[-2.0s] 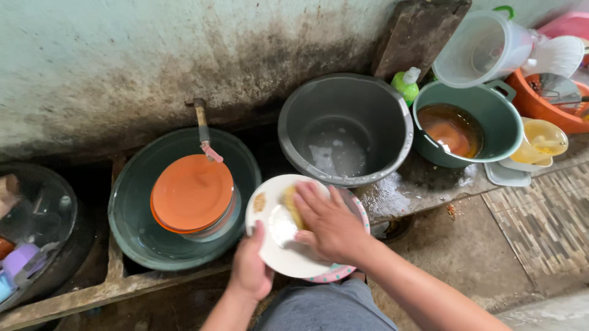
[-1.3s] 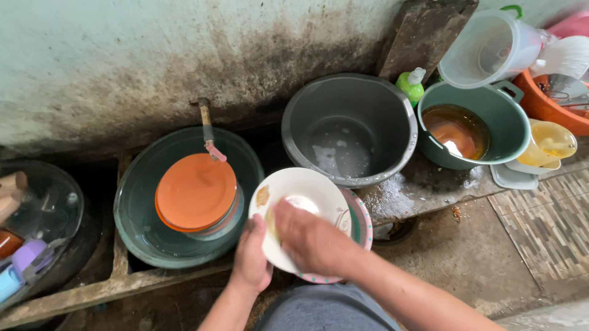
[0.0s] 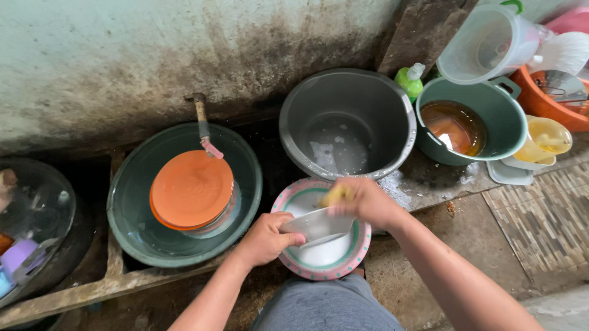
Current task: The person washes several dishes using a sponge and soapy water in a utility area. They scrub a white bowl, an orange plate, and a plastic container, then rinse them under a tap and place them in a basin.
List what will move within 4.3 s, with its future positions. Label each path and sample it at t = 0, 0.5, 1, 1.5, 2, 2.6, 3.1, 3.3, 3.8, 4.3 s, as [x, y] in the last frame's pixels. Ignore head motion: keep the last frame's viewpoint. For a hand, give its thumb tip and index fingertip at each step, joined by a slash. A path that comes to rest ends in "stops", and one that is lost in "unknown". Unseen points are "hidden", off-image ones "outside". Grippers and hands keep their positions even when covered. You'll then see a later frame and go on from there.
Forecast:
white floral ceramic bowl: [317, 226] [308, 218] [311, 242] [315, 235] [313, 233] [299, 212] [309, 202] [305, 207] [305, 221] [302, 218]
yellow sponge: [335, 196] [323, 195] [307, 217] [325, 195] [319, 189] [293, 198] [343, 183] [349, 195] [336, 180] [266, 230]
left hand: [302, 241]/[299, 236] [303, 225]/[309, 218] [312, 236]/[318, 227] [308, 232]/[316, 221] [300, 217]/[310, 207] [274, 203]/[285, 191] [297, 225]/[286, 230] [231, 222]/[270, 208] [263, 228]/[284, 209] [244, 230]/[266, 206]
right hand: [329, 209]/[330, 203] [313, 172]/[311, 182] [304, 177]/[313, 191] [311, 171]/[312, 188] [312, 163]/[314, 178] [283, 169]/[281, 161] [342, 145]/[330, 161] [358, 149]/[350, 172] [337, 176]/[346, 160] [282, 250]/[269, 231]

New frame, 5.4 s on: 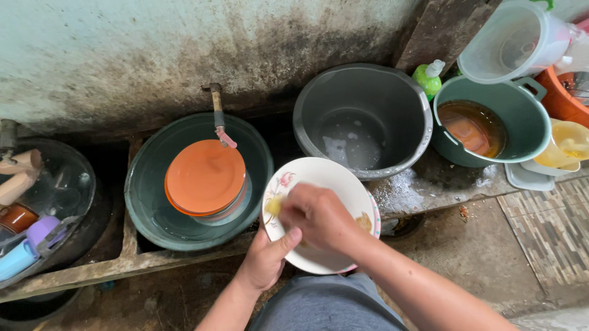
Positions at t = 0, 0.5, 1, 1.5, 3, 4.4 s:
white floral ceramic bowl: [318, 213] [314, 216] [290, 208] [284, 209] [157, 143] [169, 160]
yellow sponge: [275, 206] [284, 194] [301, 221] [313, 212] [358, 242] [328, 214]
amber glass plate: [471, 129] [471, 129] [471, 129] [471, 129] [471, 129] [485, 122]
left hand: [293, 231]/[293, 198] [291, 247]/[284, 194] [276, 242]/[265, 187] [273, 240]/[256, 192] [146, 167]/[144, 133] [267, 224]/[265, 207]
right hand: [286, 221]/[288, 213] [284, 203]/[292, 200] [302, 218]/[301, 218] [322, 218]/[316, 211] [355, 233]/[353, 232] [496, 136]/[511, 132]

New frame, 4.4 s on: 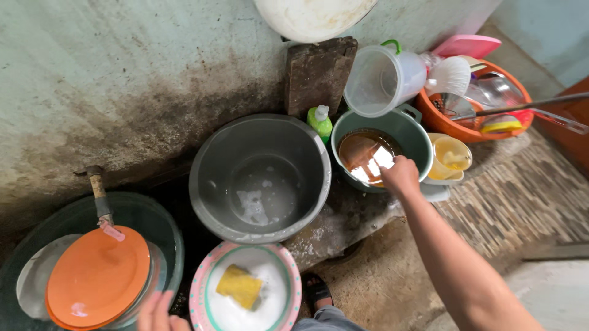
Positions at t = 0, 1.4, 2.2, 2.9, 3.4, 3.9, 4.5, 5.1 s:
yellow sponge: [240, 287] [240, 287] [240, 287] [239, 268] [238, 254] [200, 326] [214, 324] [215, 320]
amber glass plate: [368, 156] [408, 152] [333, 201] [176, 324] [188, 312] [211, 292] [217, 295] [216, 294]
left hand: [172, 313]/[167, 294] [262, 287]/[259, 265] [289, 258]/[285, 231] outside/[140, 325] outside/[158, 308] [185, 304]/[198, 294] [192, 303]/[206, 298] [192, 302]/[204, 291]
right hand: [381, 167]/[393, 160] [433, 149]/[436, 140] [370, 208]/[365, 182] [244, 304]/[221, 276] [236, 270]/[237, 256] outside/[197, 321] outside/[216, 326] outside/[217, 324]

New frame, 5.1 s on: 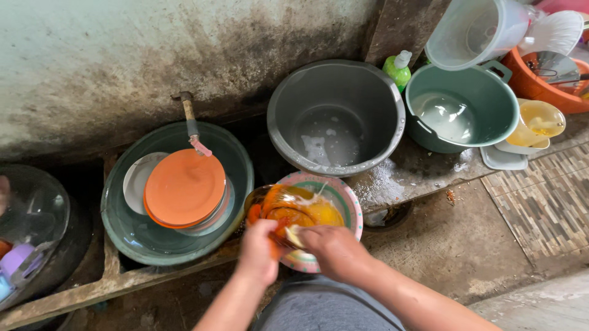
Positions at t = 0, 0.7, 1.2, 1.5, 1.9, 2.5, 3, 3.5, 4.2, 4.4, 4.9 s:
yellow sponge: [294, 235] [282, 241] [307, 225] [292, 239] [283, 202] [292, 167] hidden hidden hidden hidden hidden
amber glass plate: [293, 217] [298, 219] [294, 226] [297, 225] [304, 227] [307, 230] [304, 227] [308, 228] [315, 231] stops
left hand: [271, 221]/[281, 214] [264, 222]/[277, 212] [268, 241]/[277, 217] [273, 245]/[277, 214] [285, 251]/[287, 206] [292, 257]/[286, 201] [295, 259]/[276, 198] [292, 256]/[287, 205] [291, 251]/[294, 215] stops
right hand: [305, 254]/[298, 238] [300, 261]/[294, 237] [300, 251]/[297, 224] [309, 257]/[289, 235] [284, 207]/[287, 194] [290, 156]/[286, 150] [288, 146]/[289, 158] [254, 186]/[260, 186] [258, 199]/[266, 196] [260, 182]/[267, 185] [255, 203]/[265, 201]

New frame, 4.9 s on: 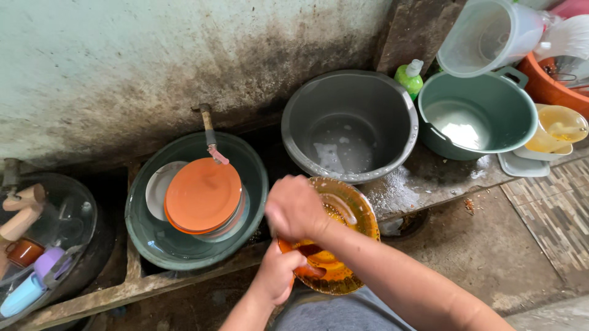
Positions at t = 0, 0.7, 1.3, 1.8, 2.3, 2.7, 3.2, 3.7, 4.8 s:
yellow sponge: hidden [274, 222] [316, 234] [314, 202] [283, 240] [286, 232] [314, 244] [324, 231] [313, 210]
amber glass plate: [327, 236] [329, 233] [310, 218] [313, 220] [315, 220] [319, 223] [307, 217] [295, 205] [305, 221]
left hand: [303, 257]/[306, 224] [302, 251]/[307, 219] [285, 232]/[290, 203] [272, 221]/[287, 203] [269, 217]/[285, 201] [272, 218]/[288, 203] [261, 216]/[275, 196] [261, 207]/[265, 193] [269, 225]/[273, 195]
right hand: [269, 209]/[279, 206] [273, 198]/[277, 192] [326, 245]/[314, 208] [330, 210]/[318, 195] [304, 241]/[283, 221] [310, 240]/[295, 234] [319, 250]/[312, 248] [330, 235]/[314, 217] [318, 240]/[313, 188]

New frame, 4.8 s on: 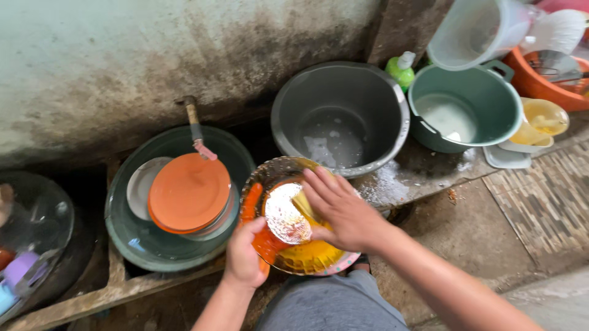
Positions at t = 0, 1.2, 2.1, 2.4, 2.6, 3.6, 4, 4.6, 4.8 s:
yellow sponge: [305, 205] [345, 221] [330, 186] [329, 189] [307, 217] [295, 218] [303, 198] [283, 212] hidden
amber glass plate: [296, 216] [314, 220] [315, 225] [312, 223] [308, 237] [301, 237] [305, 230] [299, 206] [290, 198]
left hand: [259, 221]/[263, 190] [297, 263]/[286, 218] [310, 229]/[312, 226] [304, 235]/[306, 227] [308, 235]/[308, 231] [300, 223]/[301, 224] [301, 213]/[301, 215] [271, 197]/[274, 191] [249, 191]/[259, 189]
right hand: [310, 235]/[305, 183] [352, 219]/[338, 211] [328, 177]/[327, 163] [319, 159]/[320, 182] [300, 183]/[308, 187] [292, 183]/[297, 185] [297, 170]/[310, 178] [279, 173]/[284, 158] [287, 215]/[293, 177]

